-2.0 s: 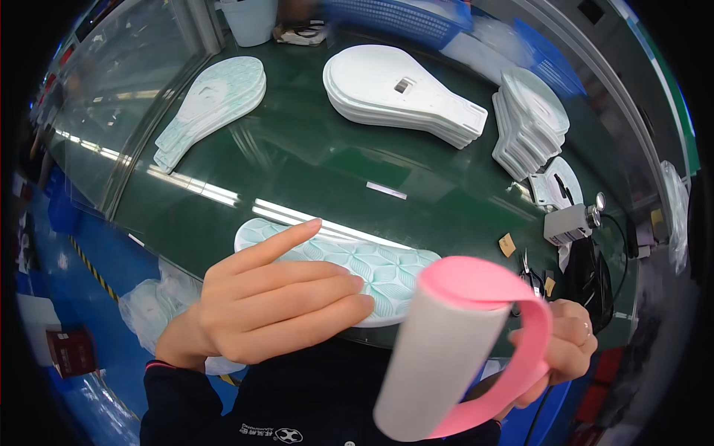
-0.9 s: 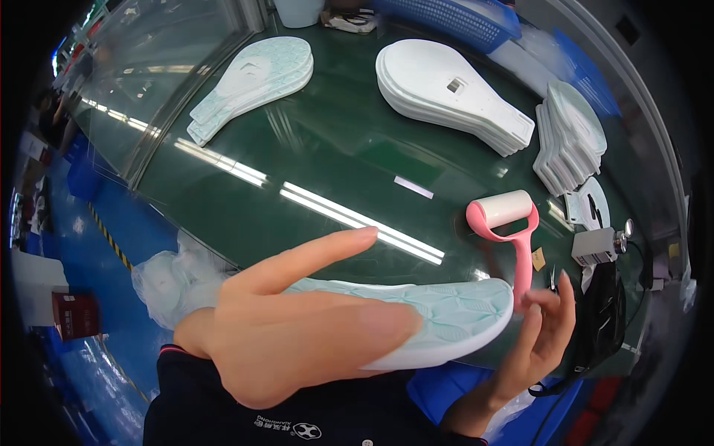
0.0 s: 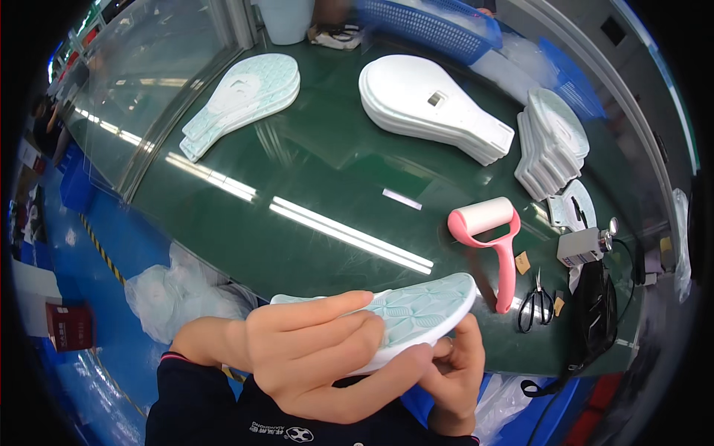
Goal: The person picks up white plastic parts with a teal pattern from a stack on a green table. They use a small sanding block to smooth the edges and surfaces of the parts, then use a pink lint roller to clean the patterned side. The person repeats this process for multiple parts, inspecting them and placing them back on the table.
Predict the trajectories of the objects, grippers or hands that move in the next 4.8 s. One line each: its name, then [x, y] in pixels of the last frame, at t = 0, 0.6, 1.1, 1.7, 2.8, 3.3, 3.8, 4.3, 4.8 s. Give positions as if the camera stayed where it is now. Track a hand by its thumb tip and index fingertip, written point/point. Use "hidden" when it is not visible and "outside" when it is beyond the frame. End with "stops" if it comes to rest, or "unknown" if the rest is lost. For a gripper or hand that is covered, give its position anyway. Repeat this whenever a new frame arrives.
white teal-patterned plastic part: [390, 318] [419, 224] [406, 224] [437, 178] [433, 94] stops
white teal-patterned plastic part: [238, 90] [238, 90] [238, 90] [238, 90] [231, 96] [233, 85] [347, 187] [453, 266] [458, 306]
left hand: [396, 356]/[394, 345] [313, 167]/[308, 126] [285, 143]/[332, 155] [331, 160]/[320, 111] [274, 102]/[255, 78] [242, 98]/[248, 85] [302, 201]/[315, 165] [378, 284]/[372, 195] [370, 336]/[365, 257]
right hand: [410, 365]/[425, 311] [526, 311]/[525, 288] [521, 272]/[533, 258] [550, 231]/[554, 213] [470, 209]/[494, 165] [411, 291]/[418, 243] [369, 302]/[409, 217] [525, 321]/[508, 270] [479, 347]/[566, 323]

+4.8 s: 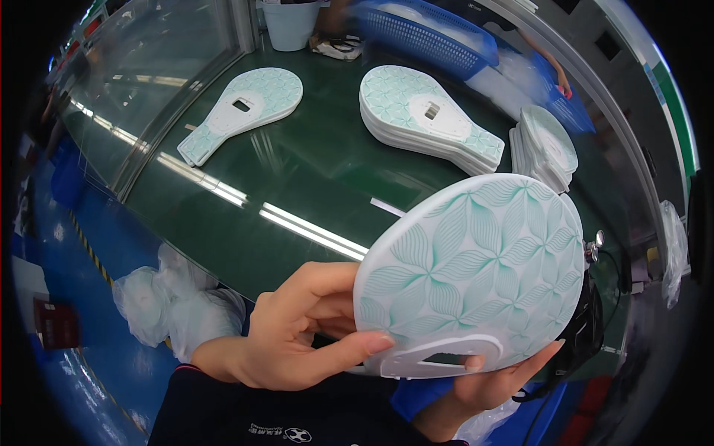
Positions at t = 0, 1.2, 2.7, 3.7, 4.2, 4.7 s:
white teal-patterned plastic part: [460, 312] [447, 315] [449, 311] [474, 313] [459, 305] [448, 293]
left hand: [378, 341]/[375, 269] [348, 307]/[352, 293] [392, 348]/[387, 251] [362, 355]/[394, 285] [327, 343]/[342, 269] [269, 302]/[288, 223]
right hand: [472, 352]/[554, 329] [499, 361]/[537, 335] [536, 355]/[530, 317] [532, 362]/[541, 318] [526, 341]/[512, 296] [546, 350]/[532, 294]

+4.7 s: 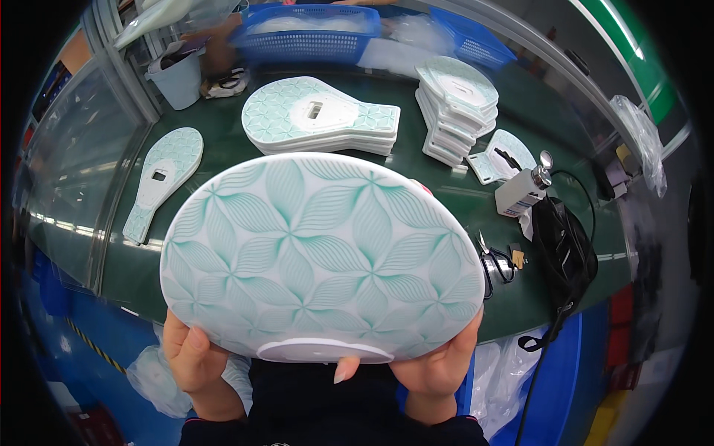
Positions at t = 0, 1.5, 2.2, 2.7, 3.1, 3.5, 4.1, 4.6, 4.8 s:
white teal-patterned plastic part: [324, 292] [407, 184] [260, 231] [308, 301] [326, 317] [359, 280] [382, 201] [369, 212] [320, 254]
left hand: [190, 339]/[191, 271] [310, 377]/[348, 333] [303, 382]/[257, 227] [160, 308]/[226, 248] [182, 341]/[200, 253] [245, 345]/[237, 238] [347, 435]/[354, 346] [335, 403]/[349, 335] [304, 380]/[316, 321]
right hand: [493, 316]/[439, 261] [543, 143]/[453, 99] [325, 307]/[299, 235] [439, 326]/[397, 261] [427, 338]/[388, 291] [511, 252]/[425, 203] [572, 132]/[412, 99] [509, 139]/[393, 107] [434, 167]/[343, 174]

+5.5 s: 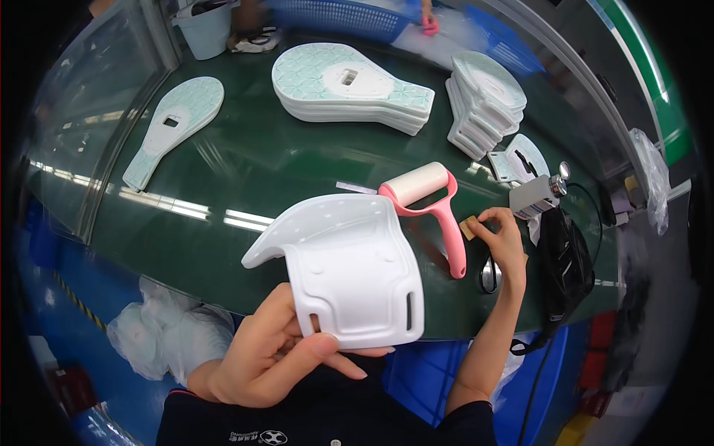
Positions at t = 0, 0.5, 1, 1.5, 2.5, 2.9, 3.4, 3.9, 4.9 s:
white teal-patterned plastic part: [340, 254] [348, 247] [352, 242] [356, 241] [355, 241] [353, 241] [348, 256] [346, 252] [348, 250]
small tan sanding block: [469, 227] [454, 357] [394, 352] [392, 349] [408, 349] [400, 343] [412, 342] [424, 341] [420, 348]
left hand: [327, 337]/[343, 277] [334, 327]/[338, 286] [341, 319]/[342, 276] [348, 323]/[338, 282] [355, 319]/[341, 285] [356, 319]/[343, 287] [355, 335]/[329, 298] [356, 331]/[342, 298] [359, 332]/[347, 304]
right hand: [475, 225]/[484, 221] [483, 340]/[527, 313] [408, 361]/[416, 332] [374, 340]/[405, 321] [384, 342]/[418, 326] [381, 332]/[413, 318] [430, 355]/[466, 334] [402, 331]/[438, 326] [390, 347]/[419, 339]

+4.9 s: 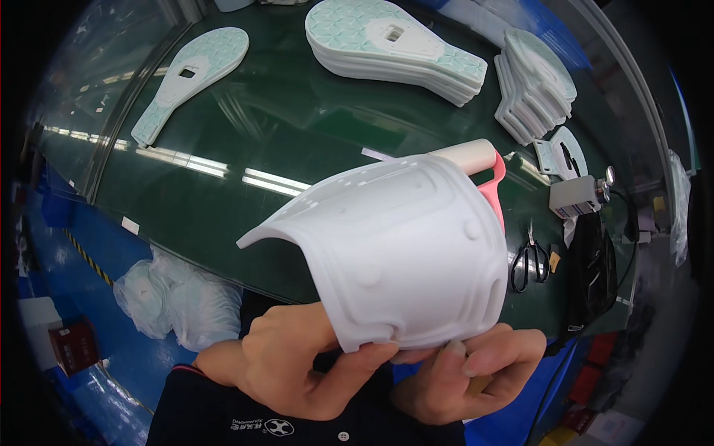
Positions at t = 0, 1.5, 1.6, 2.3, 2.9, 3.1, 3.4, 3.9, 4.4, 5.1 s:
white teal-patterned plastic part: [393, 234] [395, 229] [395, 228] [392, 233] [394, 236] [388, 237] [384, 244] [389, 236] [401, 230] [381, 226]
small tan sanding block: [477, 385] [475, 380] [463, 382] [463, 385] hidden hidden hidden [460, 392] [467, 387] hidden
left hand: [392, 341]/[384, 308] [394, 336]/[379, 310] [394, 337]/[377, 307] [395, 344]/[370, 305] [392, 344]/[360, 306] [388, 342]/[362, 304] [390, 349]/[373, 312] [398, 350]/[388, 313] [389, 340]/[383, 303] [361, 337]/[364, 293]
right hand: [426, 363]/[465, 358] [419, 348]/[464, 349] [417, 345]/[459, 348] [413, 350]/[465, 347] [416, 361]/[466, 349] [450, 361]/[507, 350] [472, 379]/[514, 367] [459, 356]/[485, 361] [433, 339]/[476, 345] [515, 345]/[541, 332]

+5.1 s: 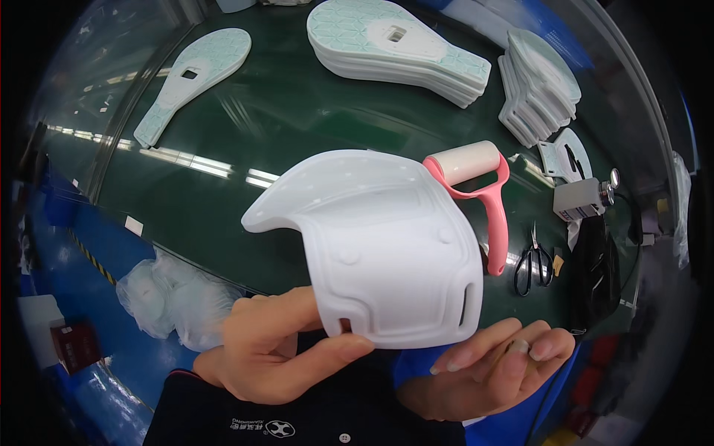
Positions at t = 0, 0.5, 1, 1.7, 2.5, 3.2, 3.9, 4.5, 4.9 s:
white teal-patterned plastic part: [379, 229] [372, 227] [370, 226] [367, 235] [364, 222] [372, 225] [383, 225] [379, 224] [371, 224]
small tan sanding block: hidden hidden [510, 229] [510, 229] [541, 266] [450, 374] [457, 384] [448, 381] [499, 389]
left hand: [359, 341]/[362, 297] [373, 359]/[375, 293] [363, 357]/[365, 297] [354, 366]/[347, 290] [348, 353]/[342, 265] [369, 346]/[350, 272] [379, 342]/[365, 279] [378, 341]/[365, 279] [366, 360]/[347, 278]
right hand: [515, 348]/[542, 336] [536, 339]/[546, 320] [550, 226]/[556, 216] [531, 300]/[550, 256] [556, 260]/[555, 255] [400, 342]/[459, 337] [399, 344]/[458, 342] [405, 336]/[444, 339] [465, 367]/[505, 365]

